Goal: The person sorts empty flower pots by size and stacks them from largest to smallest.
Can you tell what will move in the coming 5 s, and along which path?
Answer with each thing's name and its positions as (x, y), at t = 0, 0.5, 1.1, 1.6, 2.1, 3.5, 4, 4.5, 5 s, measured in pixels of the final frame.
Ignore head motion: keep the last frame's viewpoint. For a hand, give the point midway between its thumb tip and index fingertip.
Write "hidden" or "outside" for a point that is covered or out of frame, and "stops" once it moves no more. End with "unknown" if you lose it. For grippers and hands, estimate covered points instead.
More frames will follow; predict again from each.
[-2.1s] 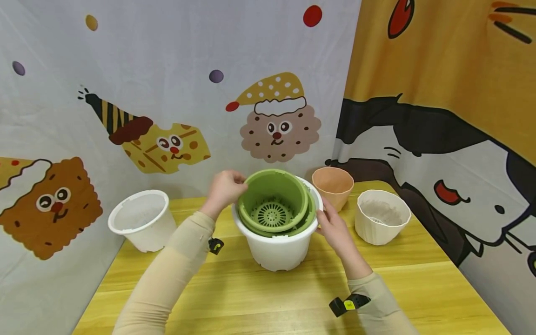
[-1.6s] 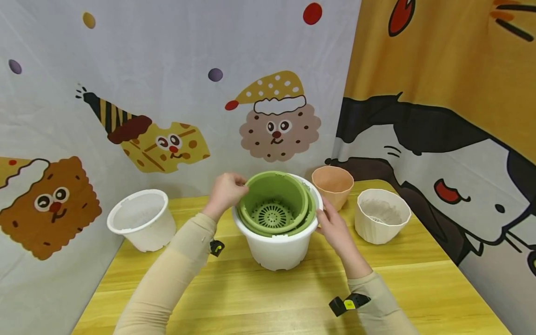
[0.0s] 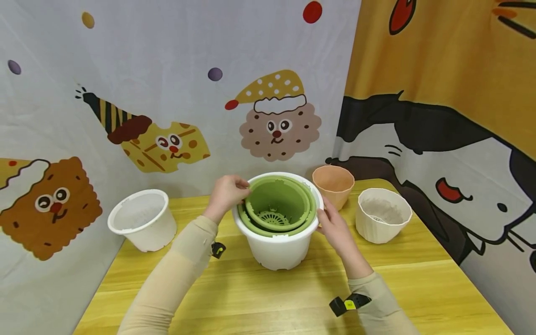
left hand: (251, 190) (248, 189) (249, 190) (250, 191) (249, 191) (243, 188) (228, 194) (213, 201) (203, 210)
right hand: (321, 201) (321, 201) (321, 201) (321, 202) (320, 201) (338, 210) (337, 206) (334, 201) (330, 200)

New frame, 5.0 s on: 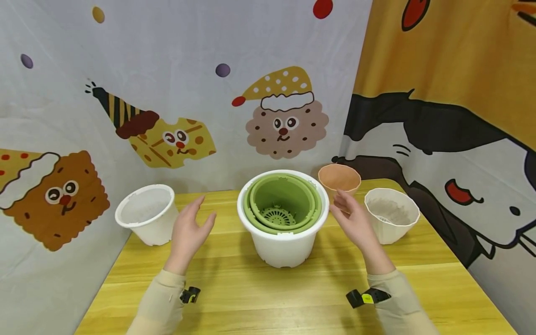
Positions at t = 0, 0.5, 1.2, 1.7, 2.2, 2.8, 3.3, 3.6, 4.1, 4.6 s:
left hand: (209, 207) (198, 211) (173, 215) (155, 218) (138, 223) (127, 224) (120, 224) (115, 222) (119, 219) (125, 219)

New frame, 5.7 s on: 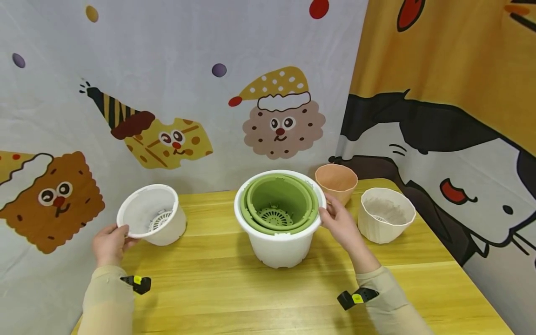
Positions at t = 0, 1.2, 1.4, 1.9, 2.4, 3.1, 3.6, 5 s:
small white plastic flower pot: (152, 215) (169, 216) (173, 214) (178, 205) (184, 190) (188, 169) (197, 156) (247, 149)
left hand: (123, 227) (138, 230) (142, 228) (147, 217) (150, 202) (154, 179) (160, 163) (211, 147)

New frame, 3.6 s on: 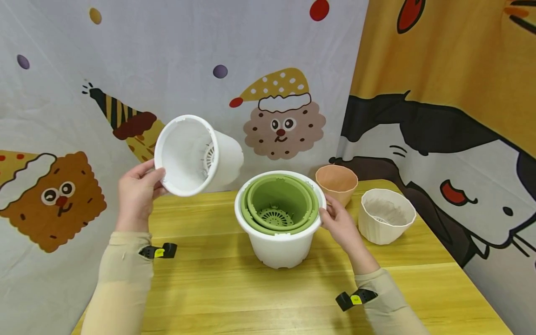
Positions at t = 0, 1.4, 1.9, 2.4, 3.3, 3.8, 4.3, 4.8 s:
small white plastic flower pot: (198, 156) (248, 149) (263, 159) (269, 167) (274, 180) (279, 186) (280, 188) (281, 189)
left hand: (161, 163) (212, 147) (229, 150) (238, 155) (246, 164) (251, 168) stops

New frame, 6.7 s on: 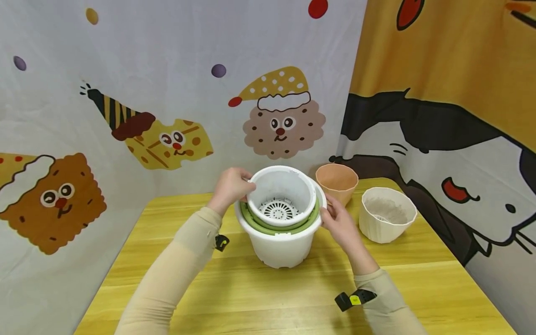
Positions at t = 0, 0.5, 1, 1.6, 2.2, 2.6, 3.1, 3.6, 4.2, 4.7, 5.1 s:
left hand: (254, 184) (254, 185) (255, 184) (253, 185) (252, 185) (253, 185) (254, 185) (245, 180) (234, 182) (236, 191) (240, 196)

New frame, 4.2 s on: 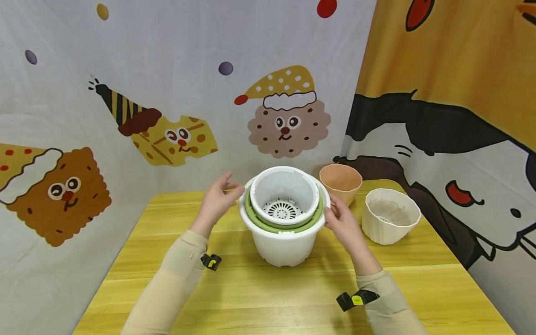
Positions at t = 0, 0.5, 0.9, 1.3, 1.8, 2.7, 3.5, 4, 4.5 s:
left hand: (239, 180) (240, 189) (245, 194) (246, 198) stops
right hand: (327, 200) (327, 200) (328, 200) (328, 200) (328, 201) (332, 209) (372, 203) (404, 194) (420, 193)

